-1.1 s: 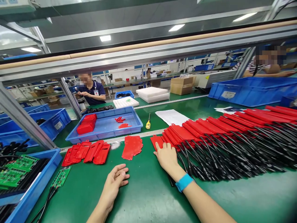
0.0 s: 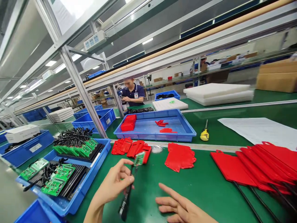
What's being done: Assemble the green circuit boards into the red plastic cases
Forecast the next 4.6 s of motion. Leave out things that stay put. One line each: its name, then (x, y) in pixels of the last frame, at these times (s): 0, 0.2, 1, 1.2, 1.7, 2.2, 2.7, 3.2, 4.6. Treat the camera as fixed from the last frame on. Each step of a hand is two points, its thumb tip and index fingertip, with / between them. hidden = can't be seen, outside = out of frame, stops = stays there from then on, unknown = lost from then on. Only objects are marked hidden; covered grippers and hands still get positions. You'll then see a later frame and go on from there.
green circuit board with cables: (139, 160) (179, 168) (180, 166) (180, 171) (165, 178) (166, 181) (170, 186) (169, 188) (172, 184)
red plastic case shell: (136, 148) (136, 148) (133, 145) (156, 163) (161, 174) (163, 177) (167, 182) (168, 185) (171, 183)
left hand: (133, 177)/(134, 165) (143, 155)/(141, 151) (133, 142)/(136, 141) (153, 159)/(160, 154) (166, 175)/(155, 161) (162, 170)/(153, 158) (166, 174)/(163, 161) (163, 169)/(167, 165) (173, 178)/(175, 171)
right hand: (179, 205)/(159, 189) (191, 178)/(172, 184) (197, 171)/(177, 178) (188, 180)/(177, 167) (174, 198)/(167, 178) (178, 194)/(171, 173) (177, 188)/(169, 191) (175, 189)/(182, 208) (175, 188)/(169, 187)

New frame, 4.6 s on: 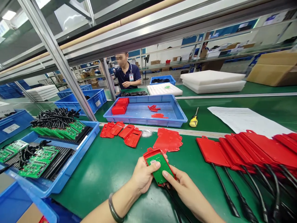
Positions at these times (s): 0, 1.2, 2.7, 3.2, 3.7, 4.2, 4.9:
green circuit board with cables: (160, 168) (161, 167) (176, 186) (177, 186) (178, 190) (173, 181) (164, 171)
red plastic case shell: (158, 165) (160, 166) (175, 180) (176, 180) (177, 183) (173, 177) (163, 169)
left hand: (161, 162)/(163, 155) (163, 163)/(164, 158) (174, 178)/(165, 174) (176, 177)/(171, 175) (175, 177)/(168, 173) (169, 167)/(164, 162) (161, 161)/(160, 157)
right hand: (161, 170)/(155, 168) (163, 168)/(157, 169) (169, 167)/(166, 164) (170, 166)/(168, 164) (170, 168)/(165, 167) (171, 162)/(166, 153) (162, 168)/(158, 161)

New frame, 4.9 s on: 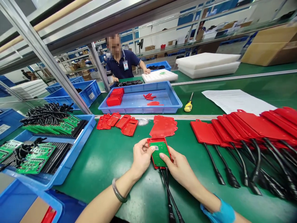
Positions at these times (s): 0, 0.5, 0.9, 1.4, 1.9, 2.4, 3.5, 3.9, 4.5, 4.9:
green circuit board with cables: (160, 154) (167, 160) (175, 167) (167, 172) (168, 172) (156, 148) (140, 150) stops
red plastic case shell: (160, 152) (165, 154) (163, 164) (169, 168) (169, 168) (155, 147) (139, 150) stops
left hand: (157, 146)/(156, 142) (162, 155)/(162, 149) (158, 178)/(165, 177) (165, 160)/(165, 159) (165, 160)/(162, 161) (151, 141)/(149, 139) (140, 147)/(139, 139) (139, 148)/(137, 139) (140, 148)/(140, 137) (136, 142)/(139, 136)
right hand: (158, 152)/(154, 146) (167, 151)/(162, 146) (191, 185)/(178, 186) (165, 152)/(163, 153) (165, 153)/(164, 157) (160, 155)/(155, 157) (155, 162)/(153, 169) (153, 159)/(153, 171) (148, 164)/(148, 178) (157, 159)/(155, 162)

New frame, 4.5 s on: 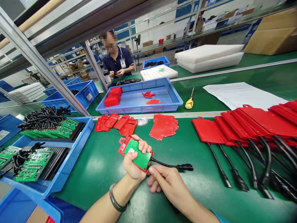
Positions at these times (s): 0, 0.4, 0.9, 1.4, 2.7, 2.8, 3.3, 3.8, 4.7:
green circuit board with cables: (138, 155) (137, 154) (137, 155) (138, 156) (149, 143) (149, 143) (162, 141) (167, 148) (154, 147)
red plastic case shell: (136, 154) (136, 153) (135, 154) (137, 155) (149, 142) (149, 142) (163, 139) (168, 146) (154, 146)
left hand: (138, 153)/(138, 140) (134, 146)/(137, 139) (133, 147)/(136, 140) (136, 150)/(141, 142) (155, 149)/(155, 146) (155, 150)/(155, 146) (161, 152)/(157, 148) (167, 158)/(158, 156) (159, 152)/(161, 150)
right hand: (148, 168)/(149, 183) (157, 163)/(155, 166) (155, 162)/(158, 176) (152, 165)/(153, 167) (156, 159)/(153, 153) (156, 158)/(155, 154) (160, 151)/(158, 146) (161, 152)/(160, 145) (153, 161)/(150, 145)

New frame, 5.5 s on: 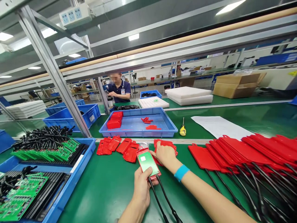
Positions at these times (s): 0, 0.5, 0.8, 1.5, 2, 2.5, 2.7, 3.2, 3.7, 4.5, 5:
green circuit board with cables: (148, 164) (148, 165) (155, 169) (145, 163) (149, 166) (151, 168) (151, 170) hidden hidden hidden hidden
red plastic case shell: (148, 164) (148, 164) (155, 169) (145, 162) (149, 165) (152, 165) (156, 169) (160, 172) (168, 177) (166, 181) (168, 188)
flat red cover plate: (165, 149) (166, 159) (166, 181) (158, 182) (170, 179) (165, 170) (162, 172) (162, 173) (169, 178) (166, 180) (167, 187)
flat red cover plate: hidden (166, 157) (167, 165) stops
left hand: (152, 166)/(153, 166) (153, 166)/(153, 166) (160, 171)/(161, 170) (146, 166)/(149, 168) (151, 169)/(151, 167) (154, 166)/(160, 172) (150, 166)/(162, 180) (153, 170)/(163, 179) (165, 177)/(170, 172) (165, 185)/(165, 179) (173, 189)/(172, 191)
right hand: (149, 150)/(160, 142) (159, 150)/(161, 147) (166, 166)/(162, 162) (164, 188)/(153, 180) (167, 171)/(164, 173) (168, 174)/(165, 170) (167, 174)/(165, 161) (167, 173)/(166, 162) (171, 171)/(163, 167) (175, 182)/(165, 170) (171, 177)/(166, 181)

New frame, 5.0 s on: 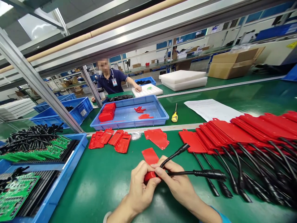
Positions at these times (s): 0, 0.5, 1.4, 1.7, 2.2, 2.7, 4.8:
red plastic case shell: (151, 177) (149, 176) (148, 161) (187, 139) (189, 139) (191, 141) hidden
flat red cover plate: (151, 176) (150, 176) (150, 161) (188, 137) (190, 137) (192, 140) hidden
flat red cover plate: (150, 156) (150, 156) (150, 156) (150, 156) (156, 163) (145, 157) (160, 152)
left hand: (158, 176)/(157, 178) (147, 174)/(148, 174) (150, 168)/(156, 163) (147, 166)/(156, 160) (150, 169)/(153, 157) (147, 170)/(149, 157) (48, 168)/(47, 172)
right hand: (156, 165)/(152, 170) (152, 178)/(153, 174) (156, 176)/(151, 163) (185, 147)/(185, 142) (189, 148)/(194, 146) (167, 156)/(163, 150) (150, 174)/(144, 165)

